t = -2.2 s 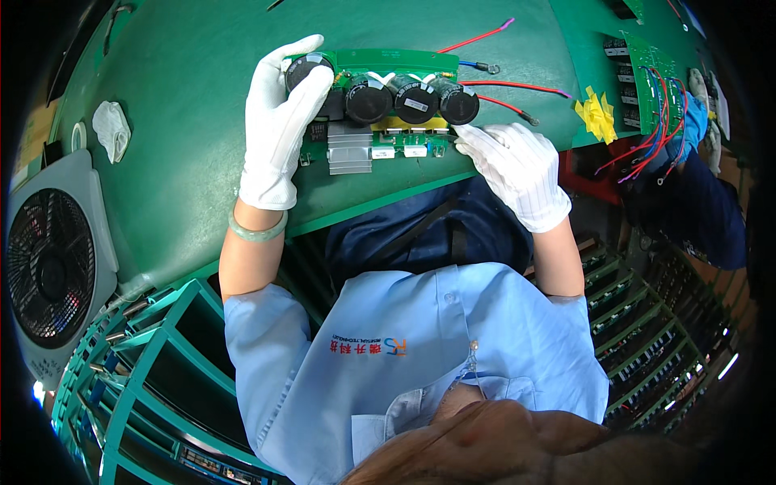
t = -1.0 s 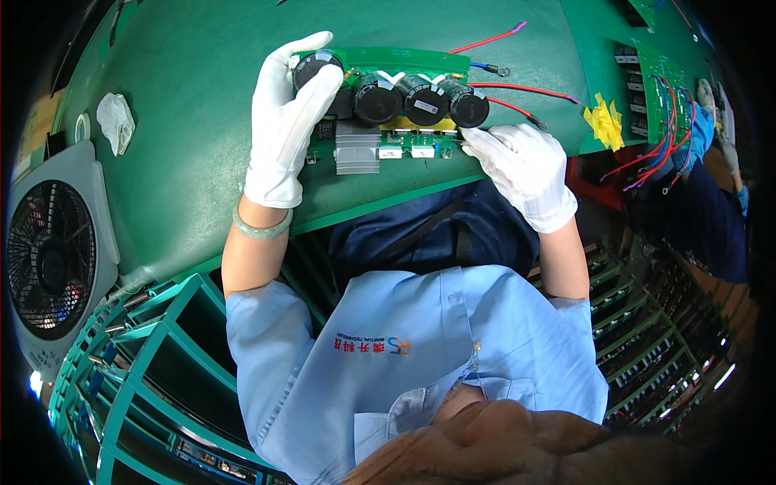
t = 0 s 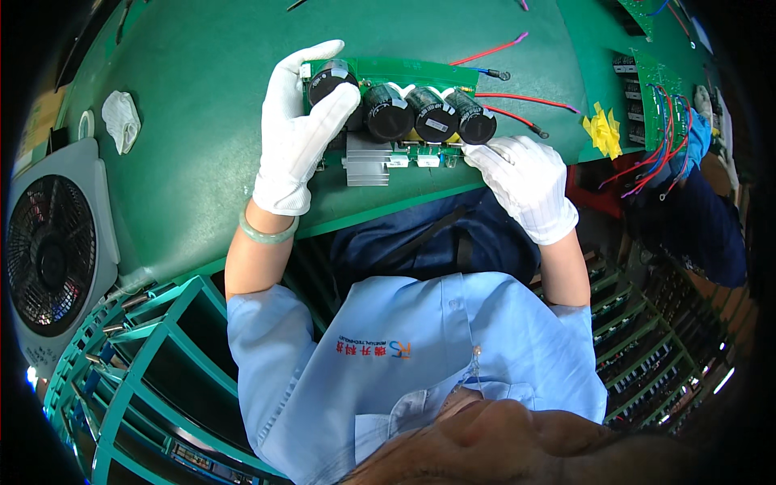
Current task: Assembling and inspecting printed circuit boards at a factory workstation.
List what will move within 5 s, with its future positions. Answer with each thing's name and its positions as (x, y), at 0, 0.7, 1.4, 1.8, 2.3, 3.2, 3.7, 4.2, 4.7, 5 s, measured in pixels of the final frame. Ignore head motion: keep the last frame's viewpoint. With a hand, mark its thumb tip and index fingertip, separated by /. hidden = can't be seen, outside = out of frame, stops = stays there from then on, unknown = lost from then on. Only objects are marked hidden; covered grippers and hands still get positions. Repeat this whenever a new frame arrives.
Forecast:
green circuit board with capacitors and wires: (395, 119) (522, 167) (527, 101) (494, 64) (291, 62) (392, 105) stops
small flat metal blade: (461, 148) (522, 194) (527, 204) (501, 202) (481, 209) (517, 211) (480, 172) (466, 167) (470, 165) (483, 171)
strip of yellow tape: (436, 142) hidden hidden hidden (319, 70) (414, 124) stops
left hand: (355, 91)/(332, 48) (504, 214)/(552, 102) (508, 126)/(557, 59) (523, 80)/outside (228, 21)/(240, 19) (369, 47)/(351, 39) (380, 69)/(347, 49) (377, 78)/(353, 44) (376, 78)/(353, 43) (371, 76)/(357, 48)
right hand: (485, 167)/(476, 149) (526, 208)/(535, 200) (528, 219)/(535, 210) (499, 215)/(502, 205) (481, 220)/(475, 196) (496, 203)/(489, 178) (449, 161)/(471, 165) (446, 156)/(461, 148) (449, 157)/(468, 154) (448, 166)/(469, 162)

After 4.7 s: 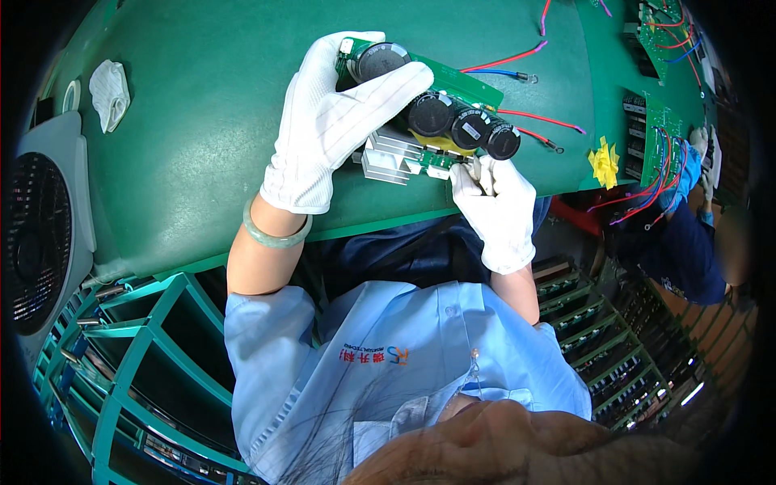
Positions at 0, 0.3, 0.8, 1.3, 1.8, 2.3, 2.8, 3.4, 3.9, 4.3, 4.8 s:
green circuit board with capacitors and wires: (427, 116) (424, 117) (419, 118) (416, 116) (412, 111) (414, 109) (416, 116) stops
small flat metal blade: (478, 182) (490, 190) (498, 177) (472, 175) (470, 169) (463, 164) (438, 197) (455, 192) (468, 188) (477, 185) hidden
strip of yellow tape: (444, 144) (443, 145) (436, 142) (433, 139) (429, 133) (415, 130) (429, 138) (420, 138) (429, 142) stops
left hand: (410, 87)/(387, 44) (406, 85)/(391, 50) (404, 67)/(371, 41) (398, 56)/(367, 37) (377, 40)/(360, 26) (399, 54)/(361, 29) (402, 59)/(361, 31) (396, 62)/(363, 29) (395, 60)/(366, 27) (389, 75)/(371, 27) (389, 64)/(371, 23)
right hand: (457, 171)/(478, 172) (457, 181)/(478, 179) (498, 184)/(499, 147) (488, 187)/(483, 161) (489, 184)/(487, 156) (467, 184)/(448, 146) (451, 208)/(445, 192) (465, 206)/(463, 192) (464, 225)/(462, 217) (480, 207)/(487, 173) (491, 161)/(497, 152)

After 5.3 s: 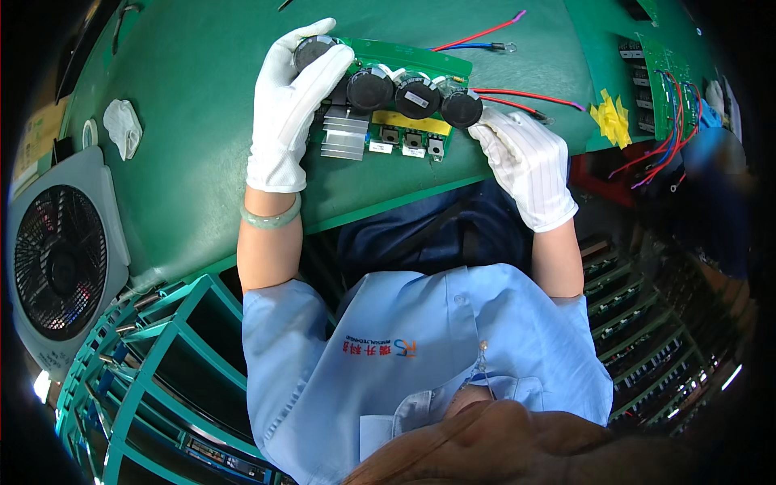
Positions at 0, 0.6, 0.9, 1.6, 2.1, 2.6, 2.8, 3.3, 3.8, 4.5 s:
small flat metal blade: hidden hidden hidden hidden (456, 114) (446, 110) (428, 109) (449, 114) (433, 114) hidden
strip of yellow tape: (410, 122) (402, 145) (557, 134) (610, 118) stops
left hand: (350, 55)/(329, 25) (370, 55)/(340, 25) (361, 48)/(343, 24) (358, 45)/(340, 32) (353, 42)/(337, 34) (345, 37)/(331, 34) (340, 39)/(328, 34) (346, 43)/(325, 33) (342, 39)/(334, 30) (356, 71)/(321, 20)
right hand: (480, 131)/(483, 119) (438, 183)/(473, 187) (583, 165)/(595, 178) (553, 160)/(555, 131) (478, 128)/(470, 103) (475, 122)/(467, 104) (467, 128)/(455, 110) (482, 134)/(474, 106) (481, 133)/(461, 109) (508, 149)/(510, 124)

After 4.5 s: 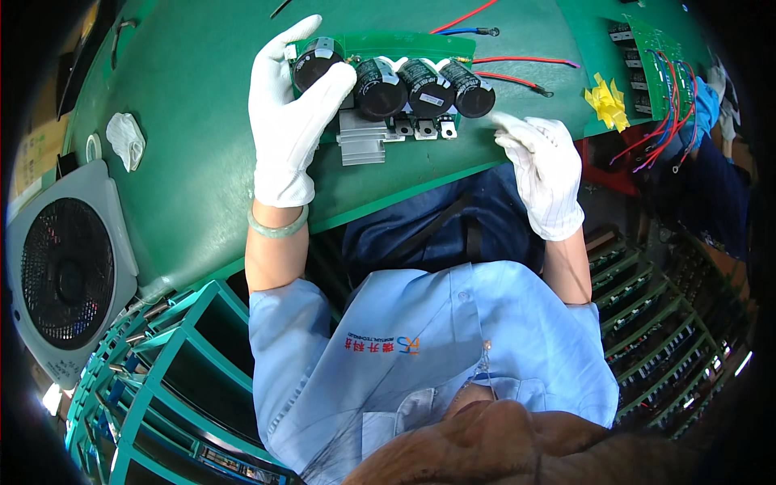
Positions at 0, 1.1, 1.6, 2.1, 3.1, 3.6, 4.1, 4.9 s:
green circuit board with capacitors and wires: (390, 95) (383, 11) (230, 51) (265, 48) (405, 91) stops
small flat metal blade: hidden (547, 172) (365, 155) (426, 125) (523, 88) (514, 93) hidden hidden
left hand: (349, 72)/(312, 25) outside (133, 103)/(167, 39) (147, 100)/(190, 48) (360, 65)/(331, 30) (356, 58)/(335, 29) (369, 63)/(338, 32) (376, 64)/(341, 30)
right hand: (505, 140)/(505, 115) (546, 186)/(540, 172) (357, 206)/(328, 165) (508, 116)/(525, 79) (490, 104)/(483, 84) (511, 108)/(522, 69) (500, 123)/(476, 99) (501, 119)/(473, 100)

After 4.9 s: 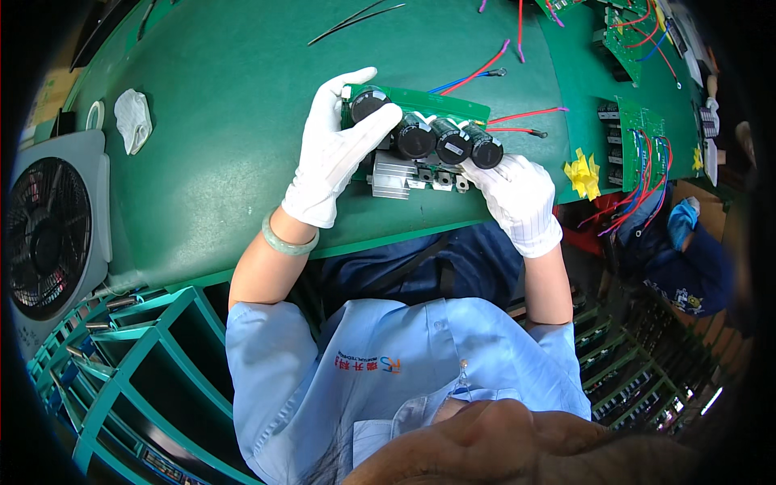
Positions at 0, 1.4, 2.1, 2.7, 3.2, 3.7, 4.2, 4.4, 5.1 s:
green circuit board with capacitors and wires: (415, 142) (419, 140) (418, 148) (419, 154) (439, 170) (436, 173) (440, 173) (440, 177) (642, 142)
small flat metal blade: hidden (558, 183) (518, 140) (515, 165) (525, 195) (515, 195) (504, 195) (496, 223) (471, 166)
left hand: (395, 115)/(369, 75) (336, 93)/(364, 70) (348, 100)/(368, 85) (354, 109)/(370, 91) (355, 221)/(382, 211) (376, 120)/(381, 95) (386, 129)/(394, 106) (388, 120)/(393, 104) (359, 112)/(360, 96)
right hand: (489, 181)/(468, 161) (523, 187)/(530, 160) (485, 159)/(482, 144) (482, 174)/(476, 152) (510, 199)/(505, 194) (489, 283)/(482, 272) (508, 196)/(512, 164) (501, 210)/(508, 192) (646, 170)/(647, 171)

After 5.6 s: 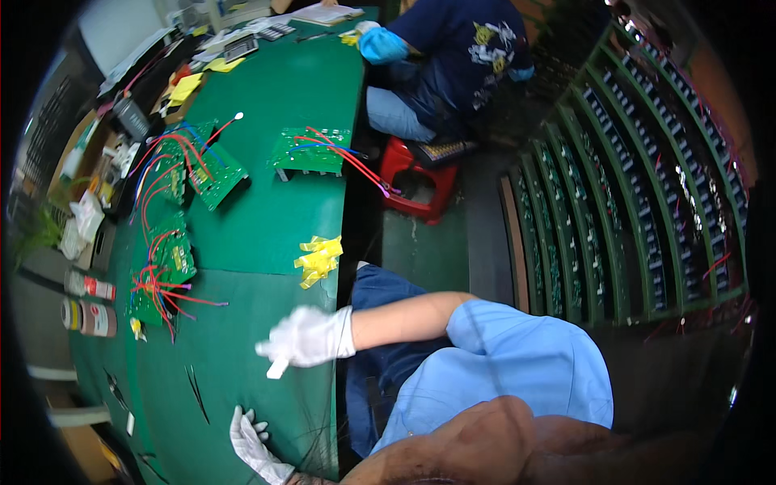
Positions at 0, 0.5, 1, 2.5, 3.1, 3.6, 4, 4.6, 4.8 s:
green circuit board with capacitors and wires: (148, 298) (148, 298) (148, 298) (129, 392) (259, 390) (257, 389) (261, 385) (281, 380) (287, 384)
small flat metal blade: (278, 367) (281, 377) (279, 379) (289, 376) (293, 375) (296, 363) (296, 359) (323, 355) (331, 357)
left hand: (240, 415)/(229, 407) (240, 413)/(239, 403) (176, 396)/(153, 380) (104, 405)/(112, 403) (239, 409)/(238, 410) (237, 419)/(234, 411) (256, 411)/(252, 399) (260, 406)/(267, 401) (258, 413)/(262, 408)
right hand: (286, 357)/(278, 350) (292, 371)/(282, 362) (287, 372)/(283, 364) (292, 362)/(272, 361) (299, 364)/(275, 350) (296, 359)/(271, 347) (295, 361)/(270, 348) (305, 349)/(288, 331) (314, 351)/(298, 335)

